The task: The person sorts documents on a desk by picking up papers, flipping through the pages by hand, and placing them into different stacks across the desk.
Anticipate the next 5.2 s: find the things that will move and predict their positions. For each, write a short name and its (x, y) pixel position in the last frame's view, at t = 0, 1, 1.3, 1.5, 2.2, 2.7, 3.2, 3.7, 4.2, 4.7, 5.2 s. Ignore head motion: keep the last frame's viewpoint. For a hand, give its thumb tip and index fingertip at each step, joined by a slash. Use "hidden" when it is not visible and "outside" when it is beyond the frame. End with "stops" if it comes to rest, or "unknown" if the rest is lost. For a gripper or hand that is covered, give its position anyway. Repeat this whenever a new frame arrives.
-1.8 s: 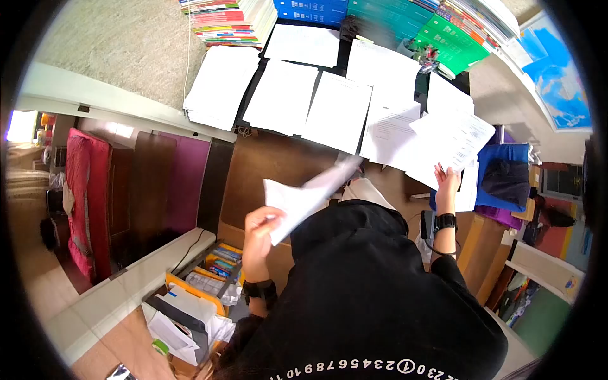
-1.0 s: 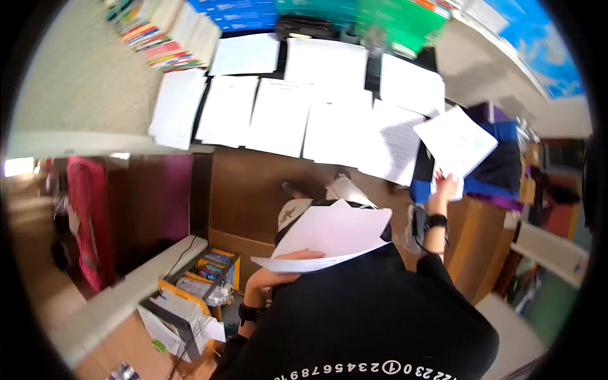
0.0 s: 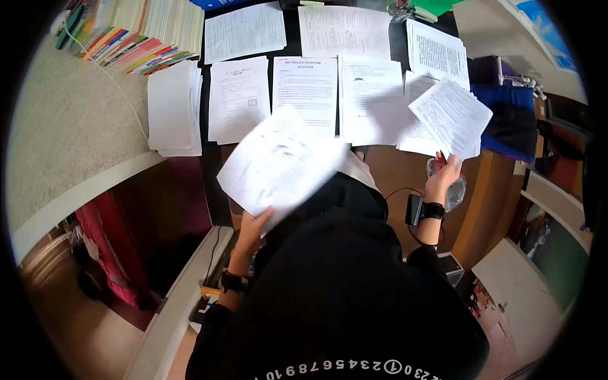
white printed text sheet: (450, 117) (489, 159) (472, 130) (460, 119) (424, 128) stops
worksheet with dark apparatus diagram: (280, 163) (270, 181) (266, 186) (266, 180) (311, 142) (345, 128) (436, 20) (387, 171) (288, 116) (275, 99) (387, 100)
folded exam paper with geometric diagrams: hidden hidden hidden hidden (319, 41) (375, 43) (269, 148) (217, 164) (258, 205) (217, 177) (183, 152)
left hand: (270, 207)/(268, 196) (245, 234)/(244, 233) (251, 211)/(249, 202) (247, 209)/(241, 198) (292, 179)/(277, 160) (318, 145)/(313, 130) (233, 155)/(224, 139) (224, 153)/(217, 119) (256, 136)/(265, 124) (233, 117)/(244, 106) (179, 164)/(167, 152)
right hand: (455, 155)/(455, 150) (478, 188)/(478, 185) (471, 167)/(471, 163) (456, 154)/(455, 152) (468, 123)/(466, 120) (421, 109)/(423, 104) (530, 48)/(528, 31) (407, 100)/(389, 100) (297, 11)/outside (360, 74)/(347, 54) (411, 121)/(417, 117)

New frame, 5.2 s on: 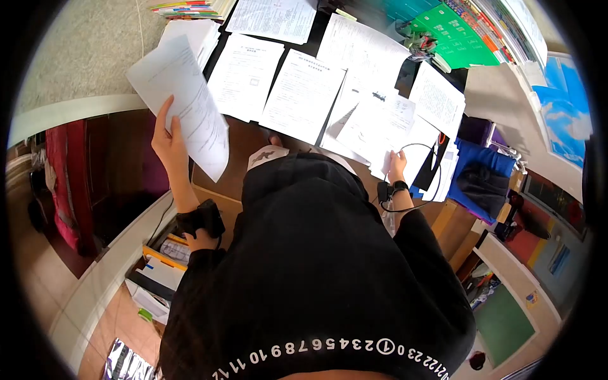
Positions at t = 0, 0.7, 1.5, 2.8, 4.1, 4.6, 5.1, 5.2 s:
worksheet with dark apparatus diagram: (376, 125) (359, 120) stops
folded exam paper with geometric diagrams: (185, 104) (204, 120) (212, 124) (188, 128) (395, 79) (442, 117) (508, 174) (515, 190)
left hand: (177, 114)/(171, 98) (172, 121)/(180, 111) (142, 118)/(148, 116) (159, 165)/(159, 143) (228, 144)/(210, 130) (244, 157)/(232, 143) (244, 147)/(236, 134) (250, 144)/(241, 131)
right hand: (391, 151)/(398, 149) (374, 127)/(380, 122) (265, 75)/(265, 60) (295, 119)/(292, 100) (415, 105)/(416, 107) (448, 146)/(451, 144) (502, 204)/(502, 204) (509, 217)/(509, 218)

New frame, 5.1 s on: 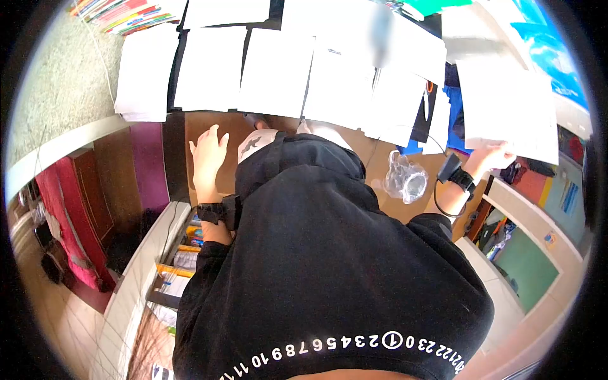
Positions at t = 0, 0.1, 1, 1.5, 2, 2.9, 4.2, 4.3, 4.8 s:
folded exam paper with geometric diagrams: (508, 109) (519, 125) (411, 75) (345, 79) (343, 78) hidden hidden hidden hidden
stack of white exam papers: (338, 86) (338, 86) (338, 86) (343, 82) (342, 81) (365, 74) (341, 75) (344, 72) (344, 69)
left hand: (225, 135)/(214, 125) (230, 131)/(219, 121) (274, 135)/(263, 123) (315, 91)/(303, 81) (320, 88)/(311, 85) (340, 77)/(338, 69) (272, 160)/(267, 154) (262, 183)/(259, 179) (198, 281)/(196, 278)
right hand: (508, 141)/(509, 142) (518, 154)/(519, 156) (417, 95)/(416, 89) (368, 96)/(371, 95) (363, 92)/(368, 91) (382, 68)/(376, 59) (356, 84)/(357, 83) (359, 88)/(361, 83) (226, 203)/(221, 193)

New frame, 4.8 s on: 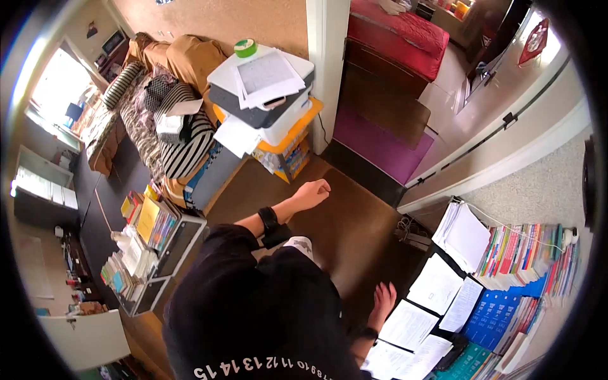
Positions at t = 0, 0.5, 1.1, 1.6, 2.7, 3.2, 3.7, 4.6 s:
bundle of printed worksheets with bold headings: hidden (463, 237) (463, 237) (463, 237) (462, 236) (469, 242) (449, 241) (455, 241)
left hand: (328, 196)/(328, 191) (295, 235)/(295, 231) (447, 252)/(453, 243) (460, 250)/(469, 241) (458, 244)/(468, 239) (481, 222)/(482, 225) (435, 228)/(435, 226) (449, 235)/(451, 227)
right hand: (386, 292)/(390, 286) (385, 292)/(387, 288) (403, 327)/(402, 323) (450, 300)/(450, 296) (466, 264)/(464, 262) (476, 270)/(469, 269) (466, 273)/(464, 273) (468, 267)/(462, 268)

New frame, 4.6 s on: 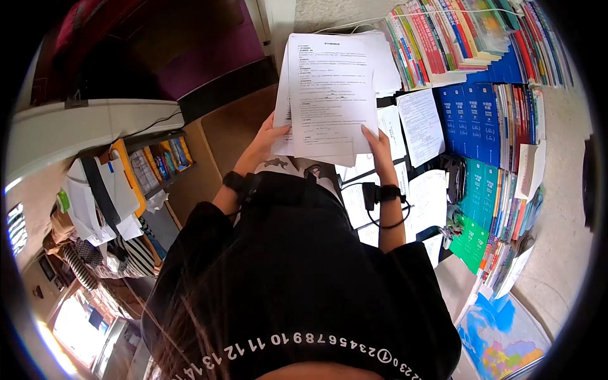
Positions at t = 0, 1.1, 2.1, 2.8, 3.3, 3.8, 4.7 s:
bundle of printed worksheets with bold headings: (330, 95) (363, 169) (387, 204) (361, 188) (414, 212) (422, 259) (374, 204)
left hand: (293, 127)/(292, 107) (322, 224)/(329, 203) (365, 213)/(371, 209) (364, 206)/(363, 200) (356, 216)/(356, 209) (331, 199)/(330, 193) (370, 223)/(370, 212)
right hand: (364, 128)/(360, 127) (382, 234)/(383, 218) (417, 233)/(419, 228) (379, 231)/(379, 223) (411, 242)/(410, 243) (408, 269)/(408, 267) (395, 245)/(398, 239)

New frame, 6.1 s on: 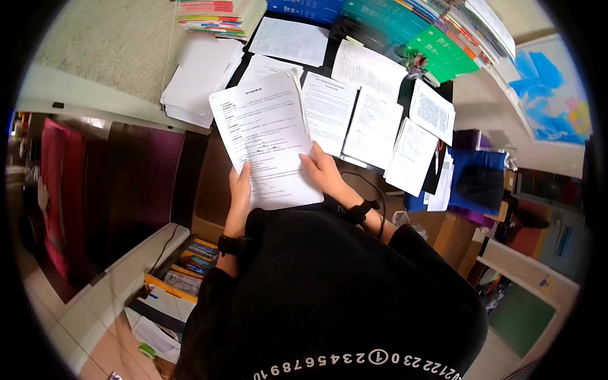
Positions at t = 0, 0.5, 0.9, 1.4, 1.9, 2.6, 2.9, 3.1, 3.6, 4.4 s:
bundle of printed worksheets with bold headings: (268, 141) (273, 147) (273, 155) (268, 152) (312, 130) (374, 101) (389, 88) (377, 73) (370, 74) (371, 85)
left hand: (248, 161)/(250, 155) (246, 158)/(254, 161) (244, 165)/(251, 167) (244, 164)/(249, 163) (296, 150)/(297, 145) (378, 107)/(372, 105) (395, 102)/(392, 106) (377, 97)/(378, 101) (366, 129)/(359, 119) (377, 138)/(379, 131)
right hand: (303, 155)/(308, 147) (302, 171)/(309, 161) (297, 179)/(306, 171) (304, 188)/(301, 181) (362, 157)/(358, 153) (421, 118)/(417, 118) (432, 95)/(431, 93) (420, 76)/(418, 72) (408, 70)/(409, 66) (383, 128)/(384, 135)

